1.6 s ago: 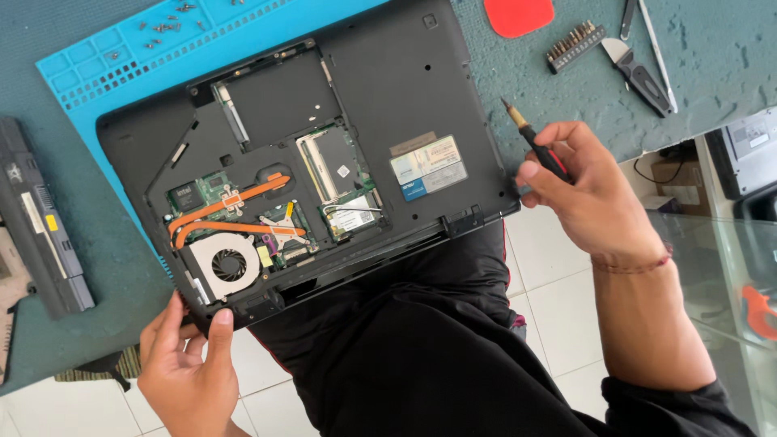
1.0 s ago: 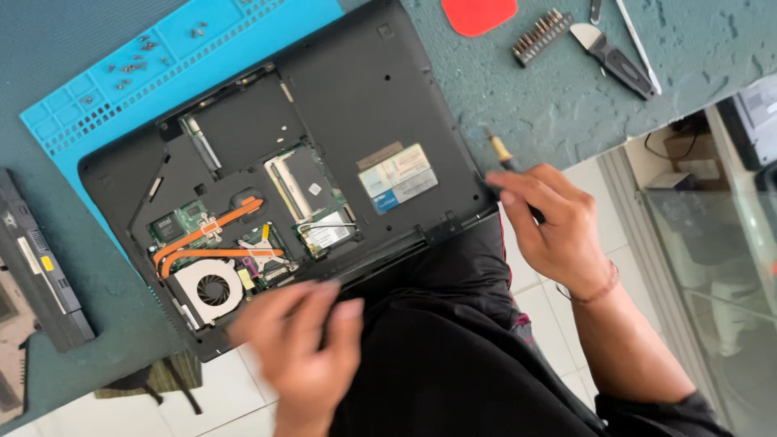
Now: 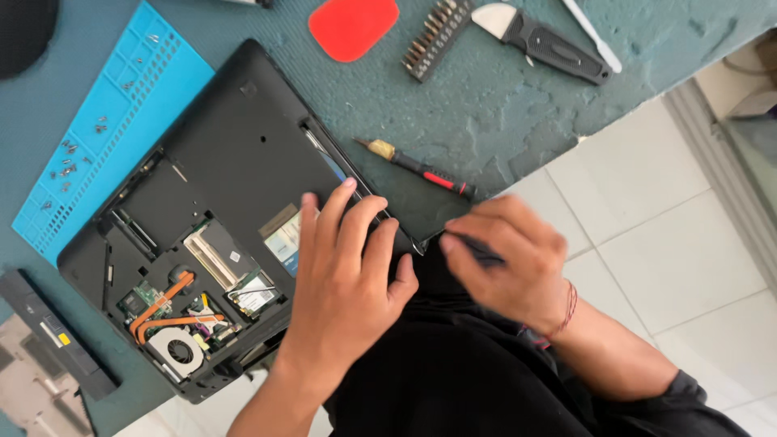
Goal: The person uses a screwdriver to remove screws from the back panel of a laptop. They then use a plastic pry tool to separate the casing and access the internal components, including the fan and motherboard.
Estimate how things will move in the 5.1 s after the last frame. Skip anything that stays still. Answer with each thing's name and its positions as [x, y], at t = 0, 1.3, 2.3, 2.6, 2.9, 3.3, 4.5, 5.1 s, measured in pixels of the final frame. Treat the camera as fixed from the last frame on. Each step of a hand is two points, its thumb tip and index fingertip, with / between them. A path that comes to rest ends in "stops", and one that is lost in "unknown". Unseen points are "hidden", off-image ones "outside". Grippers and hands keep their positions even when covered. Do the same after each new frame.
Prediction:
red and black screwdriver: [420, 170] [420, 170] [420, 170] [420, 170] [420, 170] [420, 170] [420, 170] [417, 149]
left hand: [398, 251]/[390, 230] [395, 271]/[373, 226] [365, 288]/[345, 275] [365, 283]/[345, 273] [366, 288]/[347, 273] [370, 291]/[349, 273] [144, 414]/[161, 402] [185, 399]/[173, 391]
right hand: [449, 231]/[450, 227] [398, 260]/[403, 230] [400, 283]/[411, 223] [399, 275]/[416, 222] [393, 277]/[390, 205] [392, 278]/[355, 182] [413, 173]/[401, 140] [420, 163]/[420, 136]

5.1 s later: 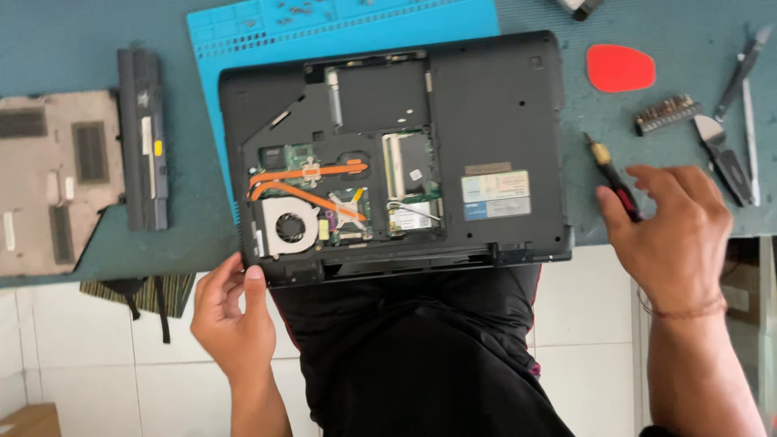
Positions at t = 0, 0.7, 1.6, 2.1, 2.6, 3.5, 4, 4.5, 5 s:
red and black screwdriver: [613, 180] hidden [365, 278] [285, 278] [287, 276] [240, 294] [238, 293] stops
left hand: [253, 271]/[236, 257] [248, 292]/[239, 271] [284, 285]/[238, 266] [293, 288]/[233, 266] [287, 285]/[237, 268] [275, 286]/[245, 263] stops

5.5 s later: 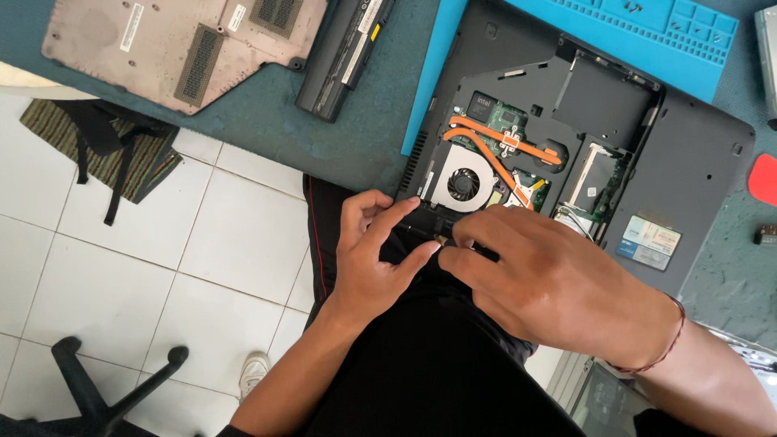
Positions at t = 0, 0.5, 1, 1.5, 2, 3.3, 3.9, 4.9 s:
red and black screwdriver: [474, 248] [470, 247] [473, 245] [466, 242] [481, 243] [470, 245] [515, 220] [603, 228]
left hand: [434, 241]/[415, 201] [434, 241]/[414, 201] [435, 242]/[416, 199] [434, 240]/[416, 200] [434, 240]/[417, 200] [433, 239]/[416, 200] [435, 240]/[417, 199] [539, 241]/[540, 236]
right hand: [467, 263]/[450, 257] [449, 260]/[459, 252] [465, 256]/[452, 251] [462, 259]/[461, 248] [468, 249]/[457, 247] [464, 251]/[467, 250] [524, 222]/[535, 196] [628, 214]/[638, 215]

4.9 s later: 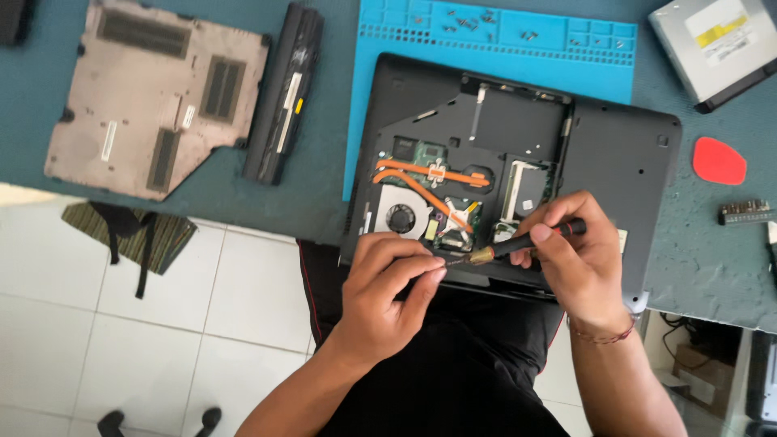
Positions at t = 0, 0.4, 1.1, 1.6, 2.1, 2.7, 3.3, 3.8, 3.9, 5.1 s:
red and black screwdriver: [522, 243] [572, 229] [569, 226] [530, 237] [441, 282] [406, 286] [390, 293] [403, 295] [405, 298] [387, 292]
left hand: [438, 268]/[441, 263] [413, 91]/[416, 91] [385, 78]/[386, 46] [394, 292]/[354, 258] [395, 285]/[361, 254] [400, 278]/[374, 255] stops
right hand: [540, 227]/[550, 226] [596, 218]/[603, 224] [589, 215]/[599, 221] [544, 228]/[559, 229] [439, 273]/[460, 275] [395, 292]/[431, 301] [399, 302]/[399, 296] [404, 294]/[388, 302] [410, 301]/[384, 309] [396, 297]/[394, 291]

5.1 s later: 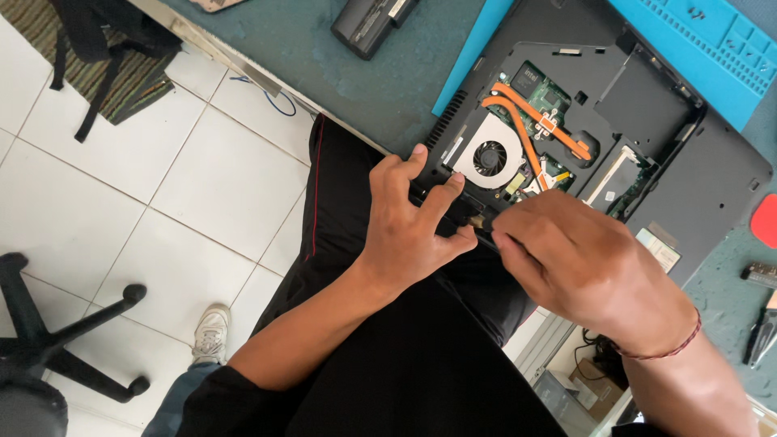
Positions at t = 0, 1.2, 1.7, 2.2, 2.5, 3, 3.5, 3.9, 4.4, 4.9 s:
red and black screwdriver: [490, 227] [526, 229] [521, 230] [549, 240] [632, 263] [646, 343] [634, 367] [647, 363] [662, 347] [641, 349]
left hand: [464, 213]/[455, 182] [480, 210]/[462, 183] [477, 211]/[463, 181] [468, 214]/[466, 180] [502, 230]/[481, 195] [590, 311]/[586, 310] [633, 364]/[632, 357] [633, 378]/[634, 376] [640, 354]/[675, 349] [667, 341]/[686, 341]
right hand: [498, 235]/[502, 229] [515, 226]/[499, 239] [532, 228]/[491, 235] [529, 238]/[512, 239] [631, 260]/[656, 262] [641, 353]/[637, 329] [632, 347]/[615, 363] [650, 341]/[636, 355] [671, 334]/[652, 339] [654, 336]/[637, 340]

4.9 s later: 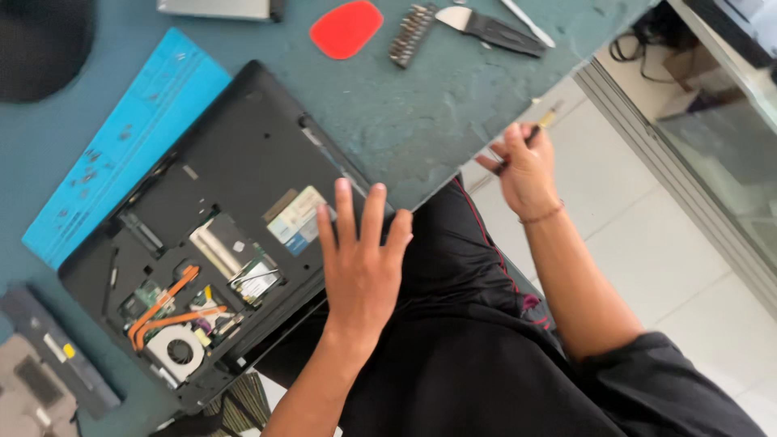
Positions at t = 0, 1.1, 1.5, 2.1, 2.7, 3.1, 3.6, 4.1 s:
black laptop with exposed internals: [231, 240] [226, 250] [205, 260] stops
red and black screwdriver: [528, 136] [368, 209] [343, 216] [373, 220] [565, 155] [487, 175] [530, 140] [544, 143]
left hand: [408, 223]/[404, 211] [230, 393]/[148, 409] [213, 397]/[138, 414] [243, 380]/[154, 395] [407, 226]/[400, 220] [386, 231]/[381, 235] [439, 229]/[417, 191] [449, 243]/[416, 190]
right hand: [510, 122]/[520, 133] [339, 256]/[375, 224] [322, 266]/[353, 239] [345, 259]/[381, 239] [513, 160]/[550, 169] [432, 194]/[480, 189] [535, 112]/[529, 121] [529, 132]/[533, 141]

